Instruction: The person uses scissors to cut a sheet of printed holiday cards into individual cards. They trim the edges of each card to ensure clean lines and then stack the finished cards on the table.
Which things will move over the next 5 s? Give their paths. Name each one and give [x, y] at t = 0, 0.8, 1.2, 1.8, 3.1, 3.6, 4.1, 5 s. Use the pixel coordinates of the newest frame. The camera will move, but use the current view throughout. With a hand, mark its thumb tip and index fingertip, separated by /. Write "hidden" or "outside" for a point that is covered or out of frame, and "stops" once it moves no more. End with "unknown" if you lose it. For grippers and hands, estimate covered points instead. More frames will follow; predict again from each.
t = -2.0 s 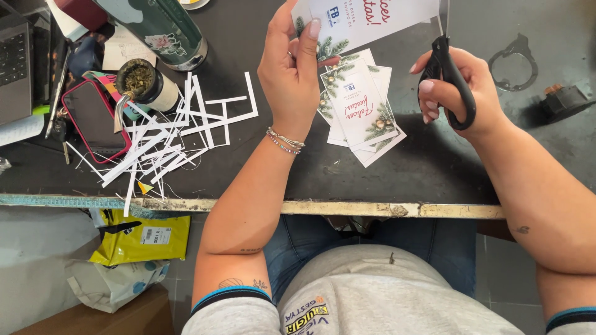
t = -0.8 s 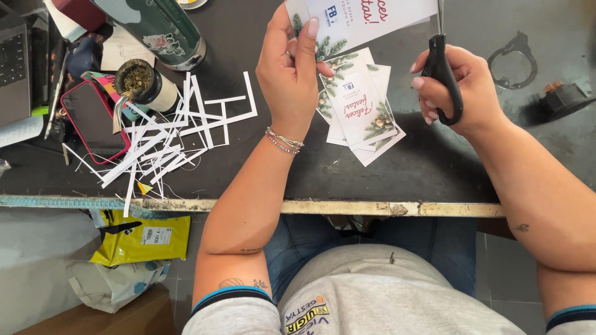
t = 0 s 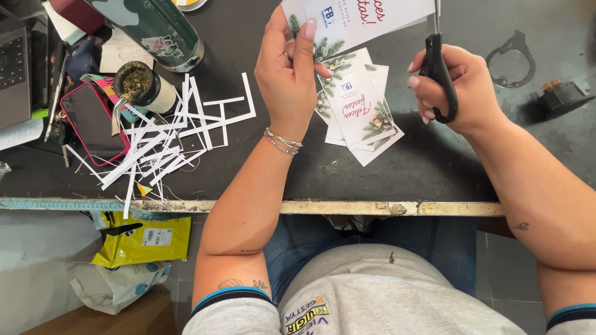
black-handled scissors: [436, 55] [459, 53] [459, 53] [454, 54] [415, 85] [417, 68] [403, 77] [399, 84]
printed holiday card: [358, 15] [388, 25] [388, 27] [387, 27] [347, 53] [306, 34] [331, 16] [337, 27]
left hand: [306, 29]/[295, 1] [334, 40]/[327, 10] [334, 43]/[328, 13] [335, 43]/[327, 13] [376, 76]/[387, 98] [345, 53]/[337, 42] [338, 47]/[280, 2] [354, 53]/[347, 31]
right hand: [411, 80]/[415, 77] [430, 73]/[429, 65] [431, 71]/[430, 66] [427, 71]/[429, 68] [396, 98]/[396, 91] [400, 97]/[397, 91] [387, 103]/[388, 96] [384, 114]/[382, 103]

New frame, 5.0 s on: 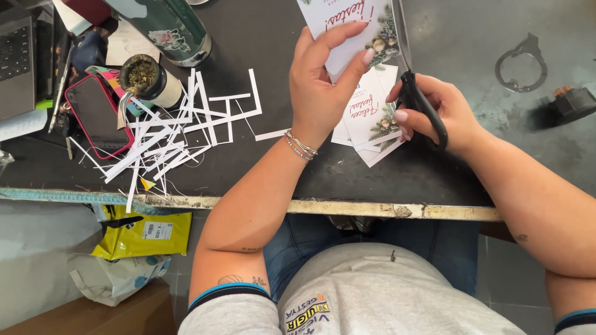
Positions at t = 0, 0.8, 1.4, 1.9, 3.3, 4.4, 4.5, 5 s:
black-handled scissors: [412, 84] [413, 86] [412, 86] [412, 86] [411, 86] [408, 86] [409, 86] [429, 89]
printed holiday card: [352, 23] [352, 27] [353, 29] [353, 30] [354, 32] [355, 33] [356, 33] [382, 40]
left hand: [368, 51]/[362, 28] [369, 52]/[363, 29] [370, 53]/[364, 30] [370, 54]/[363, 30] [370, 53]/[364, 28] [373, 56]/[358, 21] [374, 57]/[358, 20] [396, 81]/[387, 42]
right hand: [395, 114]/[393, 103] [396, 113]/[394, 103] [396, 115]/[393, 104] [396, 114]/[393, 104] [393, 110]/[398, 105] [390, 109]/[397, 106] [390, 109]/[398, 107] [404, 102]/[406, 95]

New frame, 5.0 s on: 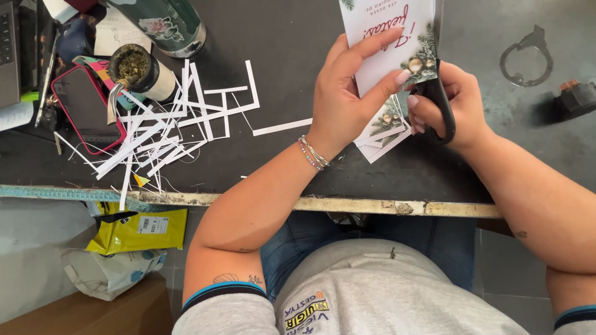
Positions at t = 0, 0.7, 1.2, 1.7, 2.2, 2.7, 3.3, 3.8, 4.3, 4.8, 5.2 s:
black-handled scissors: [436, 82] [434, 82] [433, 80] [455, 68] [455, 68] [454, 70] [453, 73] [461, 70] [459, 78] [505, 3] [494, 8]
printed holiday card: [389, 30] [389, 31] [388, 29] [412, 42] [412, 41] [412, 41] [413, 43] [422, 47] [424, 48] [418, 95] [392, 47]
left hand: [403, 74]/[394, 33] [402, 74]/[395, 34] [403, 74]/[394, 32] [416, 93]/[416, 51] [416, 93]/[417, 51] [416, 94]/[417, 52] [418, 96]/[418, 54] [421, 101]/[424, 59] [421, 100]/[425, 60] [394, 115]/[408, 115] [358, 35]/outside
right hand: [410, 96]/[411, 88] [407, 94]/[410, 85] [406, 93]/[409, 85] [416, 91]/[426, 81] [418, 91]/[426, 80] [419, 92]/[427, 83] [412, 90]/[426, 82] [416, 85]/[429, 77] [410, 82]/[423, 72] [450, 45]/[472, 34] [440, 49]/[466, 36]

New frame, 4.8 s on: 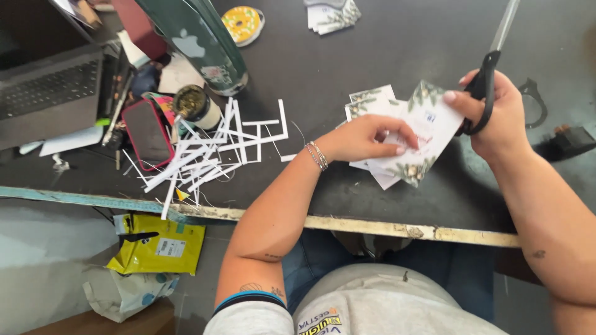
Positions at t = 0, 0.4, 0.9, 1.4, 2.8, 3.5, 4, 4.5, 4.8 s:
black-handled scissors: [489, 65] [481, 68] [484, 70] [476, 63] [437, 87] [437, 119] [434, 122] [432, 126] [444, 88]
printed holiday card: [422, 132] [401, 94] [424, 67] [418, 59] [341, 5] stops
gray hole punch: [326, 3] [326, 3] [326, 3] outside outside hidden hidden hidden hidden
left hand: [401, 148]/[413, 148] [372, 85]/[358, 57] [407, 67]/[403, 31] outside outside [380, 145]/[371, 112] [373, 144]/[338, 144] [379, 144]/[356, 106] [369, 144]/[353, 92]
right hand: [447, 95]/[465, 87] [440, 97]/[461, 88] [445, 91]/[464, 81] [441, 83]/[455, 76] [424, 102]/[430, 93] [433, 110]/[423, 118] unknown

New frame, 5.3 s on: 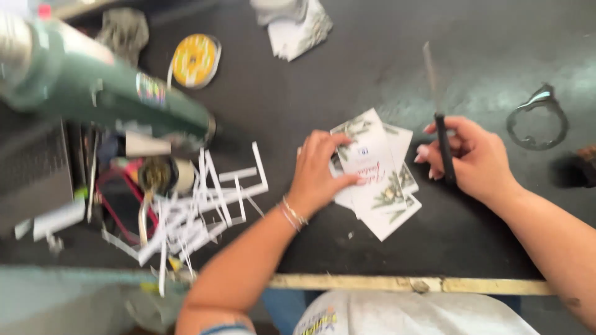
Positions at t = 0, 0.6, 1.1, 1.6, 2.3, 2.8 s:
black-handled scissors: [441, 126] [427, 134] [408, 155] [413, 147] [441, 123] [448, 145]
printed holiday card: [371, 166] [371, 166] [371, 166] [371, 166] [385, 172] [387, 182]
left hand: [360, 182]/[350, 143] [372, 183]/[363, 129] [379, 180]/[377, 139] [388, 229]/[401, 168] [388, 209]/[395, 166] [388, 209]/[379, 210]
right hand: [424, 150]/[428, 133] [419, 166]/[424, 138] [410, 180]/[413, 151] [414, 171]/[415, 145] [413, 174]/[429, 136] [417, 183]/[434, 151]

